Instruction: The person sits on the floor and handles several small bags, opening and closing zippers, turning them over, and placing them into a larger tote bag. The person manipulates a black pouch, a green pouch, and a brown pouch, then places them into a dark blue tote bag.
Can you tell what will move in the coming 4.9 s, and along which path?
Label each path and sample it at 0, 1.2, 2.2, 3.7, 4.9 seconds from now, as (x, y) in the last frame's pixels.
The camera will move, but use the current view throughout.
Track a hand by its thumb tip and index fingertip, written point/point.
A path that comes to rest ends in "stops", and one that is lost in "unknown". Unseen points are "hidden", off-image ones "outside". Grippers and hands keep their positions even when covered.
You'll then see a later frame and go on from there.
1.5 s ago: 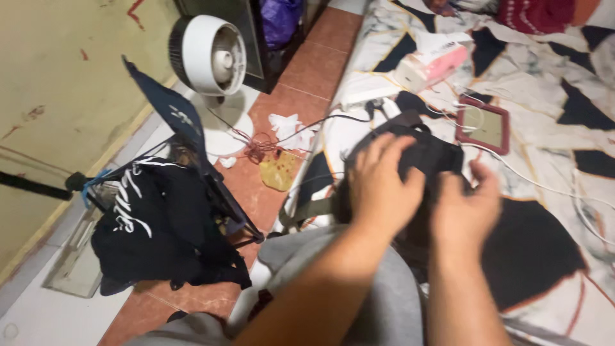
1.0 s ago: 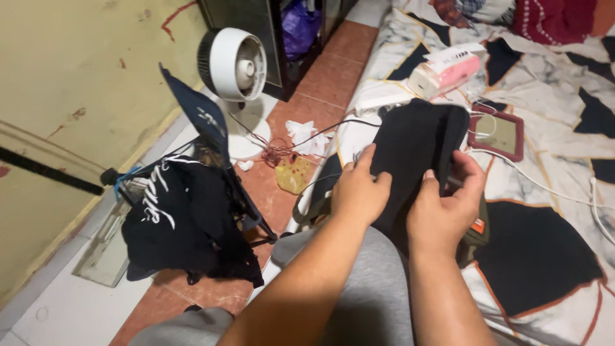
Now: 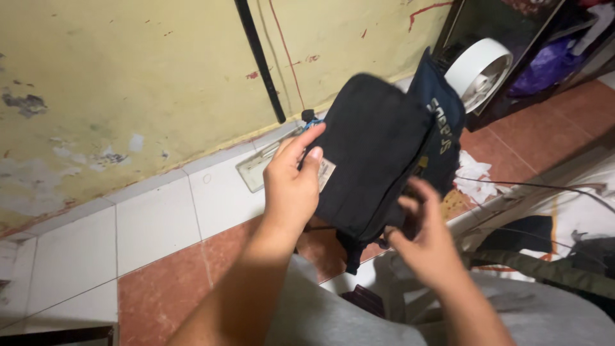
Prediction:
black pouch with buckle strap: (367, 156) (383, 189) (384, 160) (328, 138) (336, 126)
left hand: (317, 150)/(320, 126) (359, 199)/(389, 197) (399, 184)/(404, 173) (357, 146)/(359, 135) (350, 139)/(353, 134)
right hand: (390, 230)/(409, 180) (387, 250)/(399, 199) (416, 213)/(432, 191) (364, 159)/(371, 147) (365, 156)/(369, 146)

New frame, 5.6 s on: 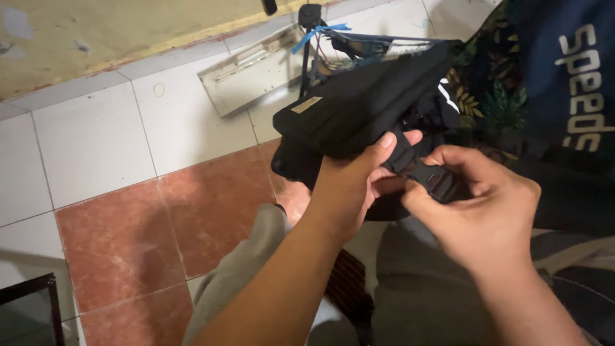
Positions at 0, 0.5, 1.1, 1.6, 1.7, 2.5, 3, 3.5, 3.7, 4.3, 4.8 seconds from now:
black pouch with buckle strap: (363, 101) (370, 104) (364, 103) (372, 110) (373, 108) (372, 112) (364, 113) (370, 115) (371, 109) (381, 122) (343, 112)
left hand: (389, 139)/(396, 113) (384, 137)/(395, 125) (377, 134)/(391, 123) (391, 146)/(399, 130) (390, 144)/(398, 130) (411, 166)/(427, 154) (398, 156)/(407, 138) (398, 158)/(404, 139) (398, 162)/(403, 143) (408, 176)/(416, 182) (361, 139)/(372, 136)
right hand: (417, 183)/(433, 160) (402, 185)/(428, 167) (402, 192)/(427, 168) (413, 183)/(426, 185) (410, 185)/(426, 180) (411, 188)/(435, 176) (401, 192)/(428, 171) (397, 197)/(431, 178) (402, 197)/(434, 174) (395, 210)/(409, 189) (411, 202)/(439, 183)

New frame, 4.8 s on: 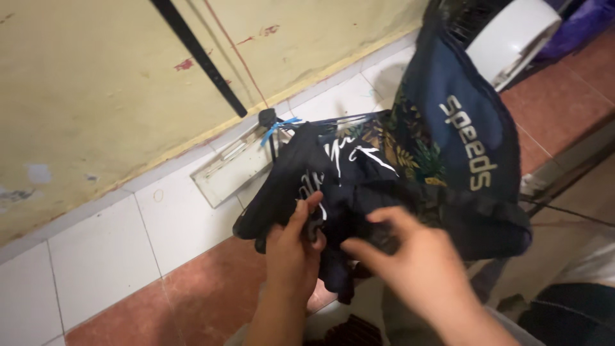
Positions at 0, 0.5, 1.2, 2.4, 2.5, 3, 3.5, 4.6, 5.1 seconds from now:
black pouch with buckle strap: (281, 187) (262, 181) (286, 195) (307, 206) (306, 207) (303, 214) (305, 216) (319, 215) (324, 214)
left hand: (301, 204)/(312, 198) (312, 204)/(330, 196) (298, 207)/(312, 197) (342, 217)/(346, 213) (340, 217)/(344, 213) (317, 218)/(326, 214) (332, 212)/(341, 211) (349, 212)/(360, 211) (350, 219)/(352, 220)
right hand: (350, 244)/(373, 221) (398, 206)/(404, 198) (353, 236)/(355, 216) (490, 197)/(510, 192) (499, 181)/(512, 187) (479, 201)/(498, 194) (362, 249)/(360, 233) (379, 214)/(380, 213) (366, 241)/(364, 235)

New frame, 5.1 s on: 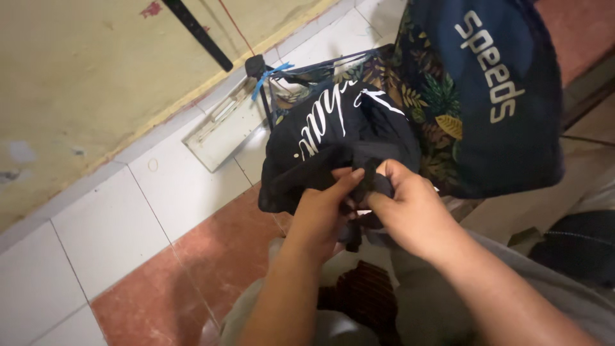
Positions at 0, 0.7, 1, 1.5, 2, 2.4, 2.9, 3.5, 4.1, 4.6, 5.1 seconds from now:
black pouch with buckle strap: (327, 171) (326, 150) (324, 154) (313, 158) (300, 162) (292, 170) (305, 165) (322, 160) (382, 88) (376, 120) (369, 123)
left hand: (356, 174)/(358, 175) (314, 161)/(314, 155) (320, 163)/(321, 156) (320, 163)/(315, 156) (320, 159)/(322, 152) (327, 160)/(321, 153) (332, 161)/(332, 163) (351, 167)/(352, 162) (341, 170)/(324, 143) (360, 184)/(347, 159) (347, 179)/(321, 147)
right hand: (375, 196)/(372, 191) (366, 176)/(360, 178) (369, 175)/(362, 169) (367, 175)/(364, 177) (369, 175)/(364, 178) (367, 170)/(364, 171) (372, 172)/(370, 174) (363, 157)/(366, 177) (440, 126)/(446, 119) (403, 166)/(414, 188) (390, 168)/(409, 174)

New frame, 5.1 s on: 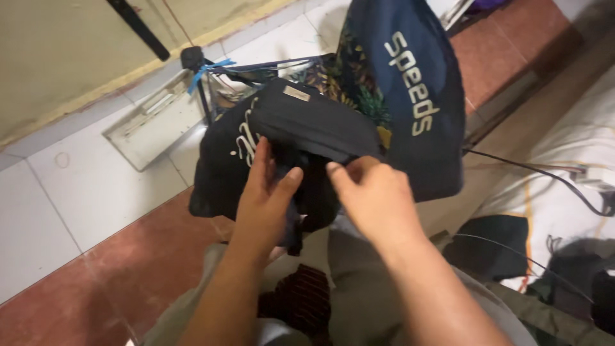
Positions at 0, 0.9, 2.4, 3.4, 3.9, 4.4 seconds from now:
black pouch with buckle strap: (315, 123) (305, 135) (304, 127) stops
olive green pouch with orange label: hidden outside outside outside outside (287, 217)
left hand: (292, 175)/(267, 144) (313, 211)/(282, 168) outside outside (249, 292)/(209, 263) (229, 238)/(215, 207)
right hand: (332, 165)/(349, 172) (351, 202)/(361, 188) outside outside outside (333, 209)/(351, 190)

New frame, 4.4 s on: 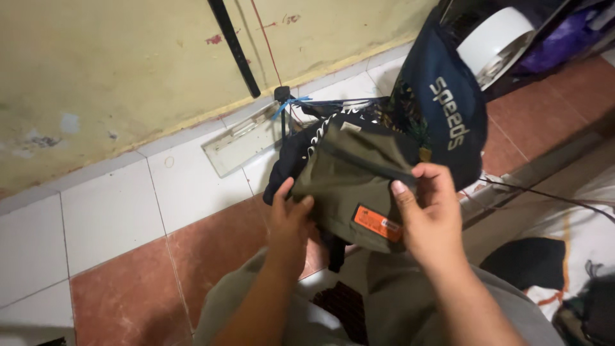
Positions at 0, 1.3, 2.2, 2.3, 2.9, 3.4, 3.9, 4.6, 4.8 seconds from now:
olive green pouch with orange label: (357, 187) (314, 173) (334, 177) (335, 171) (310, 168) (319, 189) (319, 193) stops
left hand: (307, 204)/(296, 182) (287, 182)/(265, 180) (344, 182)/(341, 171) (335, 176)/(334, 163) (308, 173)/(308, 154) (357, 180)/(350, 164) (348, 173)/(346, 173) (344, 167)/(345, 172) (345, 161)/(347, 166)
right hand: (395, 185)/(411, 172) (416, 134)/(415, 126) (401, 142)/(398, 136) (399, 148)/(395, 138) (420, 138)/(425, 132) (372, 157)/(375, 153) (363, 162)/(360, 155) (357, 165)/(352, 162) (358, 159)/(353, 149)

